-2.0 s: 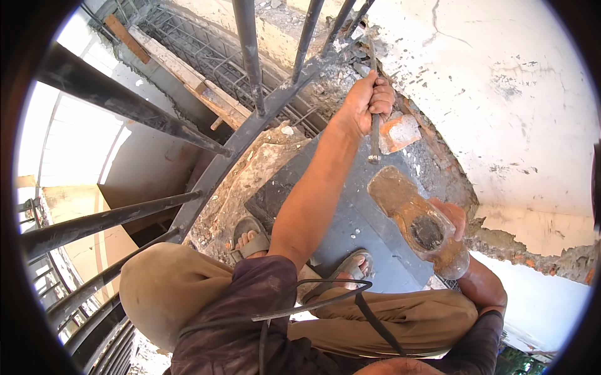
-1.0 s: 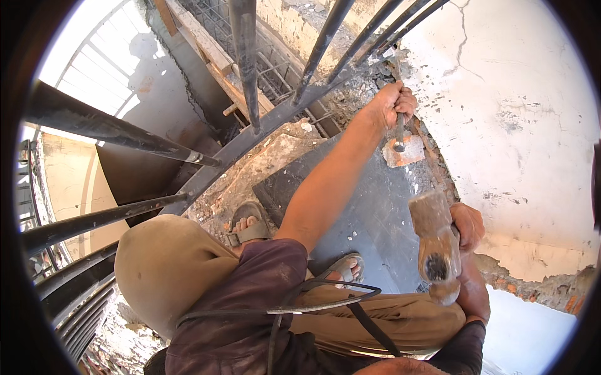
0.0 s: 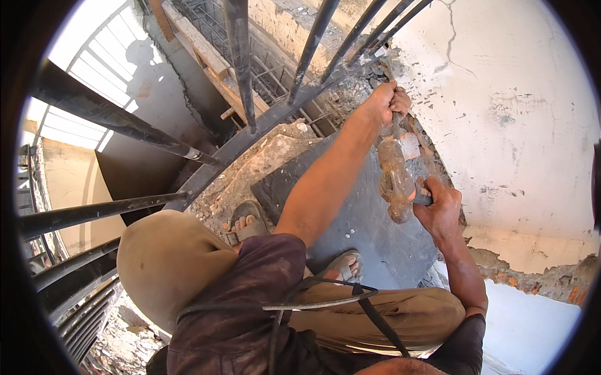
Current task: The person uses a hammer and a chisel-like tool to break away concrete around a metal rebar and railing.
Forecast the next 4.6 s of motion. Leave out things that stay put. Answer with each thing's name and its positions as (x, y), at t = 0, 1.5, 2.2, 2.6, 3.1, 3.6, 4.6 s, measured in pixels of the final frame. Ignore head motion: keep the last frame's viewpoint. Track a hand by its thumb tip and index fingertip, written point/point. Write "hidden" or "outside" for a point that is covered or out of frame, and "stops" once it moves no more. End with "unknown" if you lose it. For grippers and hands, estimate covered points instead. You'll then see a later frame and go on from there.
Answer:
ball-peen hammer: (406, 187) (408, 233) (413, 251) (390, 210) (384, 211) (391, 217) (400, 231)
long steel chisel: (393, 101) (385, 99) (378, 104) (372, 113) (375, 99) (413, 102) (370, 136)
left hand: (392, 80)/(396, 90) (385, 81)/(390, 92) (380, 83)/(384, 93) (375, 97)/(379, 108) (373, 80)/(378, 87) (396, 82)/(403, 86) (374, 124)/(376, 138)
right hand: (417, 196)/(426, 193) (414, 206)/(425, 208) (419, 204)/(425, 204) (408, 210)/(410, 205) (401, 212)/(403, 208) (393, 230)/(397, 231) (399, 246)/(401, 255)

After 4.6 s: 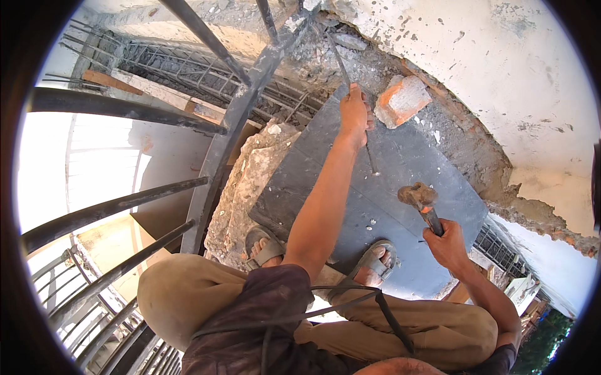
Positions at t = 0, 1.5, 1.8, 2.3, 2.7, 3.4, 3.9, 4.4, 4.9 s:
ball-peen hammer: (426, 209) (400, 207) (404, 210) (403, 215) (408, 218) (410, 220) (407, 219) (410, 220) (407, 215)
long steel chisel: (354, 101) hidden hidden (378, 168) (379, 163) (380, 163) (375, 160) (383, 176) (379, 163)
left hand: (352, 85)/(364, 101) (353, 117)/(347, 115) (354, 141)/(346, 138) (373, 105)/(354, 94) (346, 36)/(317, 27) (325, 21)/(313, 26) (327, 20)/(313, 23) (405, 115)/(392, 81) (379, 114)/(388, 59)
right hand: (427, 230)/(432, 240) (389, 227)/(382, 229) (392, 232)/(385, 235) (394, 228)/(391, 235) (396, 231)/(394, 238) (398, 231)/(397, 237) (396, 232)/(395, 236) (398, 231)/(397, 238) (395, 228)/(393, 235)

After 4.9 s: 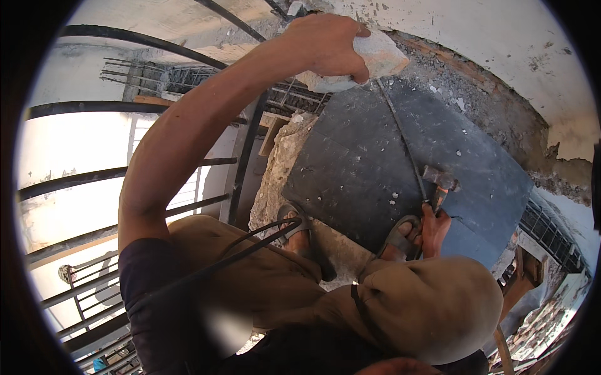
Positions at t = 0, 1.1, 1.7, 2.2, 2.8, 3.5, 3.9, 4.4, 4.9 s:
ball-peen hammer: (439, 191) (442, 194) (445, 193) (445, 195) (448, 194) (434, 155) (513, 172) (522, 262) (533, 331)
long steel chisel: (404, 139) (405, 134) (409, 132) (405, 131) (381, 139) (329, 76) (330, 35) (333, 27) (346, 23)
left hand: (352, 79)/(357, 33) (268, 297)/(261, 286) (289, 231)/(290, 232) (427, 162)/(413, 158) (380, 129)/(389, 137) (328, 75)/(340, 82) (332, 27)/(326, 31) (342, 21)/(334, 22) (348, 17)/(344, 18)
right hand: (427, 205)/(426, 214) (430, 206)/(429, 217) (433, 205)/(433, 214) (434, 205)/(435, 213) (436, 204)/(436, 215) (424, 180)/(437, 185) (430, 140)/(440, 142) (428, 77)/(432, 150) (515, 85)/(486, 175)

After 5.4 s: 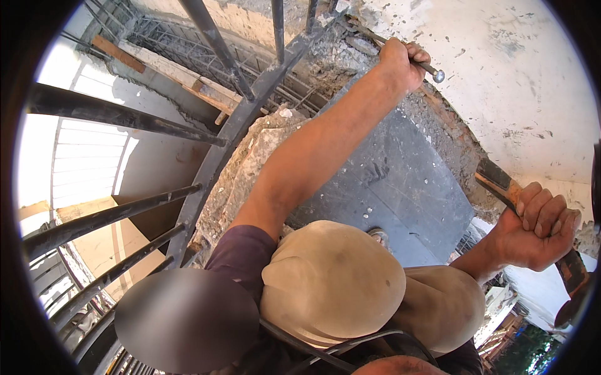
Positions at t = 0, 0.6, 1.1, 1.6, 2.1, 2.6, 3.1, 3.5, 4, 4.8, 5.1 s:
ball-peen hammer: (563, 258) (530, 214) (535, 227) (550, 248) (556, 254) (572, 242) (519, 213) (479, 187) (411, 183) (390, 197) (389, 195)
long steel chisel: (398, 51) (376, 60) (379, 55) (380, 46) (382, 39) (391, 36) (363, 74) (357, 106) (389, 191) (380, 184) (379, 182)
left hand: (398, 43)/(405, 48) (379, 52)/(384, 61) (374, 40)/(378, 49) (382, 41)/(381, 39) (381, 35)/(378, 33) (392, 30)/(392, 31) (371, 67)/(373, 77) (370, 115)/(367, 128) (390, 197)/(379, 193) (344, 29)/(341, 32) (343, 29)/(342, 32)
right hand: (563, 202)/(538, 224) (491, 181)/(489, 203) (499, 185)/(494, 210) (517, 179)/(504, 205) (532, 163)/(517, 196) (561, 182)/(543, 209) (486, 177)/(484, 199) (452, 174)/(452, 186) (391, 194)/(396, 199) (374, 208)/(379, 213) (374, 207)/(379, 212)

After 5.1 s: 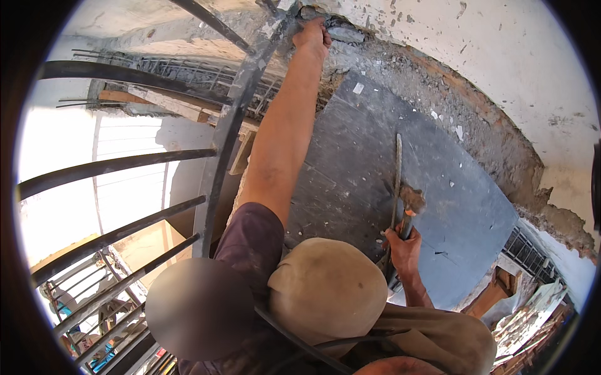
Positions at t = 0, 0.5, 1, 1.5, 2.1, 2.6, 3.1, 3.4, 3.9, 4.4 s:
ball-peen hammer: (408, 214) (408, 213) (414, 215) (411, 213) (411, 213) (413, 211) (417, 209) (411, 208) (400, 166) (382, 197)
long steel chisel: (396, 199) (397, 199) (403, 200) (399, 198) (397, 196) (400, 198) (402, 198) (398, 202) (370, 188) (310, 133)
small grey concrete fragment: (319, 19) (316, 18) (324, 15) (315, 14) (312, 21) (325, 87) hidden hidden hidden hidden
left hand: (320, 21)/(321, 25) (313, 17)/(301, 15) (316, 12)/(310, 14) (325, 16)/(307, 16) (319, 21)/(301, 22) (327, 96)/(316, 86) (260, 325)/(255, 319) (257, 292)/(255, 287) (364, 230)/(383, 205) (300, 123)/(328, 133)
right hand: (390, 230)/(396, 234) (390, 229)/(396, 233) (391, 229)/(396, 233) (391, 229)/(398, 234) (390, 230)/(397, 233) (392, 227)/(398, 232) (394, 225)/(401, 229) (392, 225)/(399, 229) (370, 191)/(381, 201) (355, 219)/(370, 209)

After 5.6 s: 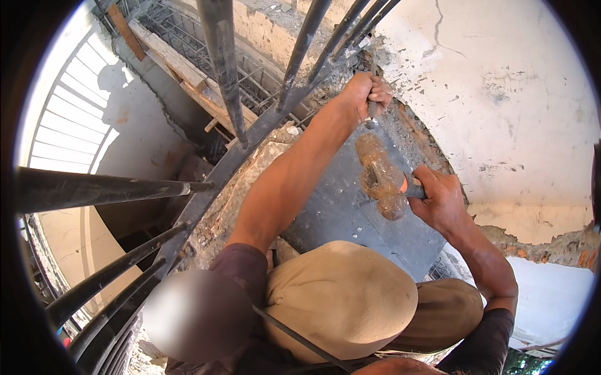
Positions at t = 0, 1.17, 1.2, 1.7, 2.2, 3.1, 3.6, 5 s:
ball-peen hammer: (399, 184) (422, 161) (431, 162) (449, 191) (484, 252) (470, 185) (494, 197) (420, 187)
long steel chisel: (372, 94) (378, 81) (379, 83) (382, 84) (384, 80) (397, 81) (389, 92) (373, 92)
left hand: (376, 80)/(369, 81) (383, 75)/(377, 77) (384, 74)/(377, 77) (383, 78)/(374, 77) (388, 75)/(380, 75) (399, 71)/(389, 72) (386, 78)/(387, 87) (373, 84)/(372, 93)
right hand: (413, 190)/(419, 184) (432, 177)/(435, 165) (436, 179)/(440, 166) (429, 196)/(443, 176) (446, 190)/(453, 180) (444, 172)/(448, 165) (469, 193)/(473, 177) (433, 191)/(437, 182)

